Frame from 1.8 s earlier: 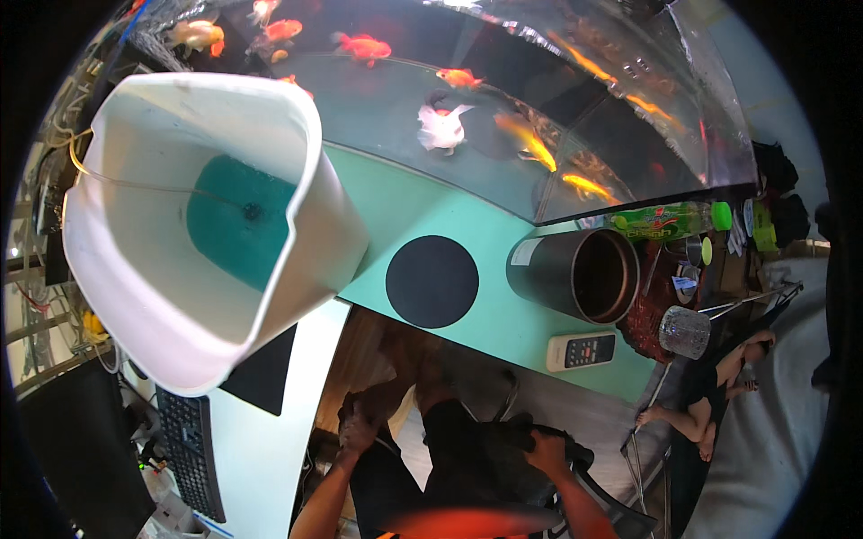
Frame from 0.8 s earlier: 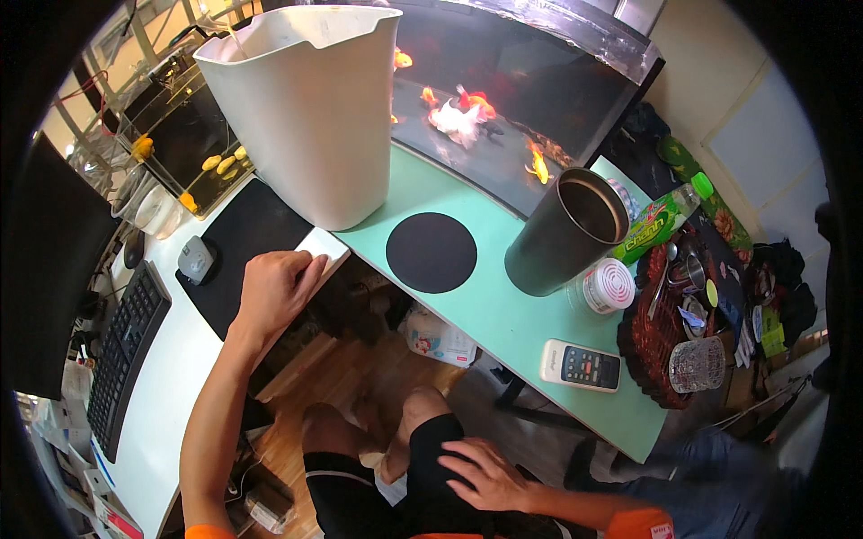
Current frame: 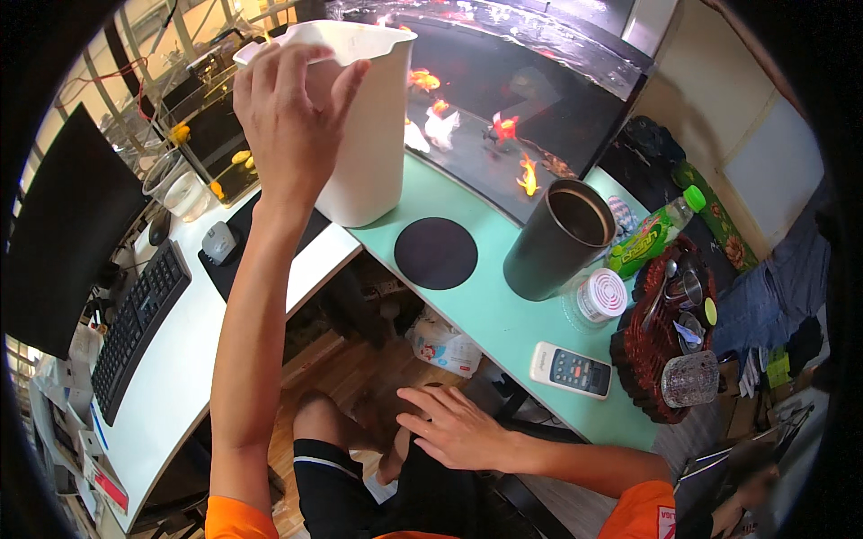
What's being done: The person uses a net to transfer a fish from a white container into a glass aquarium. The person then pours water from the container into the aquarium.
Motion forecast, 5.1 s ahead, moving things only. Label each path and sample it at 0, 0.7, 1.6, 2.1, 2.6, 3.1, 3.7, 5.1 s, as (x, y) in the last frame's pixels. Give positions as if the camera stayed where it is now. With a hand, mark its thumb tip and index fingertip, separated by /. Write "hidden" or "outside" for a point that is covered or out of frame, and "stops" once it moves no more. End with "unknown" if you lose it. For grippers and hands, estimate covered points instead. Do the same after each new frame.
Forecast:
tall white plastic container: (345, 128) (342, 125) (304, 136) (304, 136) stops
left hand: (362, 69)/(323, 44) (348, 67)/(317, 58) (269, 90)/(252, 83) (265, 92)/(251, 85) (258, 150)/(200, 126) (479, 419)/(460, 402) (455, 401)/(438, 391) (450, 394)/(435, 385)
right hand: (424, 443)/(405, 418) (425, 449)/(406, 423) (429, 452)/(410, 426) (429, 456)/(410, 431) (428, 461)/(413, 436) (430, 465)/(417, 447) (440, 474)/(420, 454) (458, 472)/(449, 460)

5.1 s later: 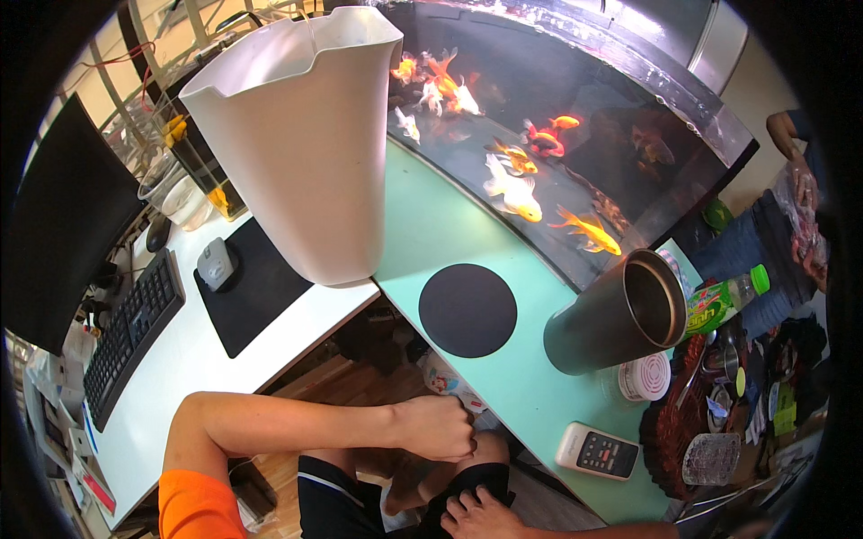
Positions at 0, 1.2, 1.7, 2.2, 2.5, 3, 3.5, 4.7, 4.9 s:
left hand: (463, 452)/(448, 440) (462, 452)/(446, 439) (453, 450)/(441, 438) (453, 450)/(439, 435) (453, 450)/(437, 435) (450, 449)/(436, 434) (451, 449)/(436, 435) (445, 445)/(435, 434) (443, 445)/(435, 434)

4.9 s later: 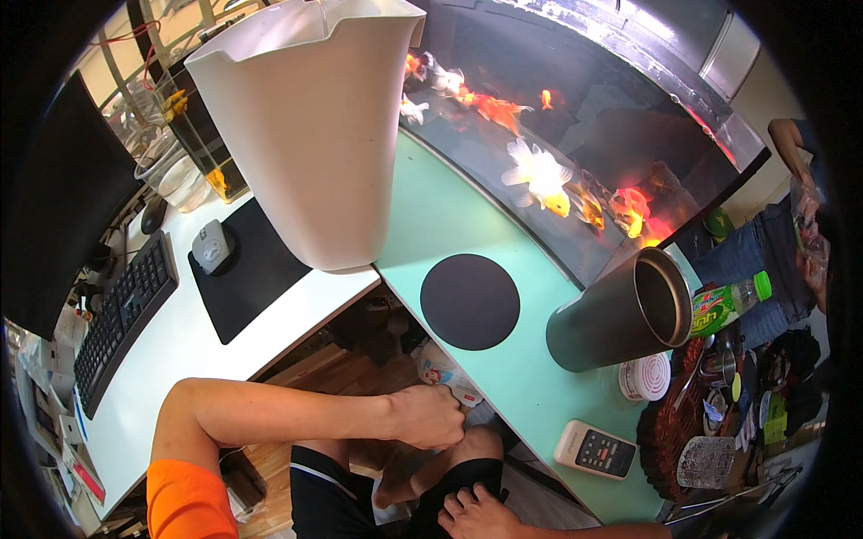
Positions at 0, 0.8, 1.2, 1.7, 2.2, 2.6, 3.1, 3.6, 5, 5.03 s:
left hand: (438, 439)/(430, 427) (437, 437)/(429, 426) (435, 434)/(428, 425) (414, 433)/(422, 415) (419, 432)/(421, 415) (418, 432)/(422, 414) (416, 435)/(420, 414) (414, 437)/(416, 416) (413, 434)/(410, 421) (412, 436)/(408, 421)

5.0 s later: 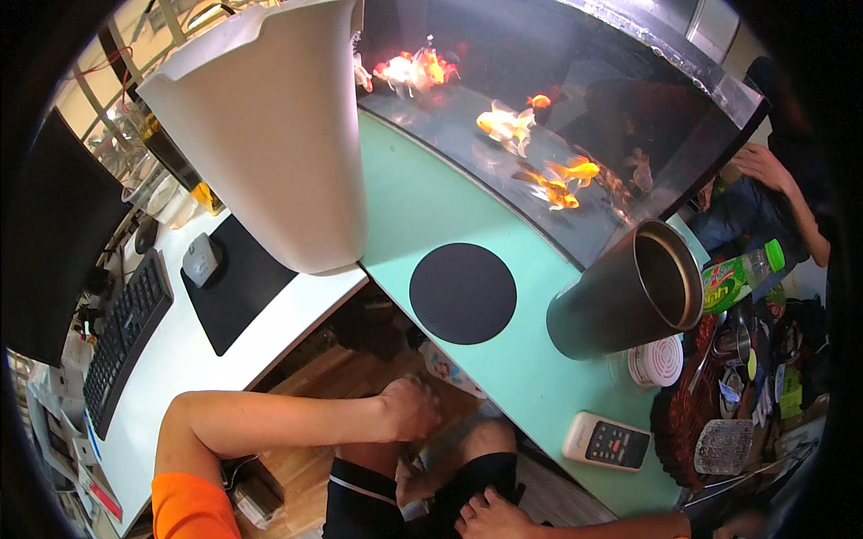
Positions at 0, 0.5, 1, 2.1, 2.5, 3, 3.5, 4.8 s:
left hand: (419, 434)/(415, 419) (419, 438)/(413, 421) (419, 437)/(416, 422) (422, 453)/(416, 440) (411, 453)/(423, 437) (415, 444)/(417, 434) (414, 435)/(411, 432) (413, 443)/(417, 435)

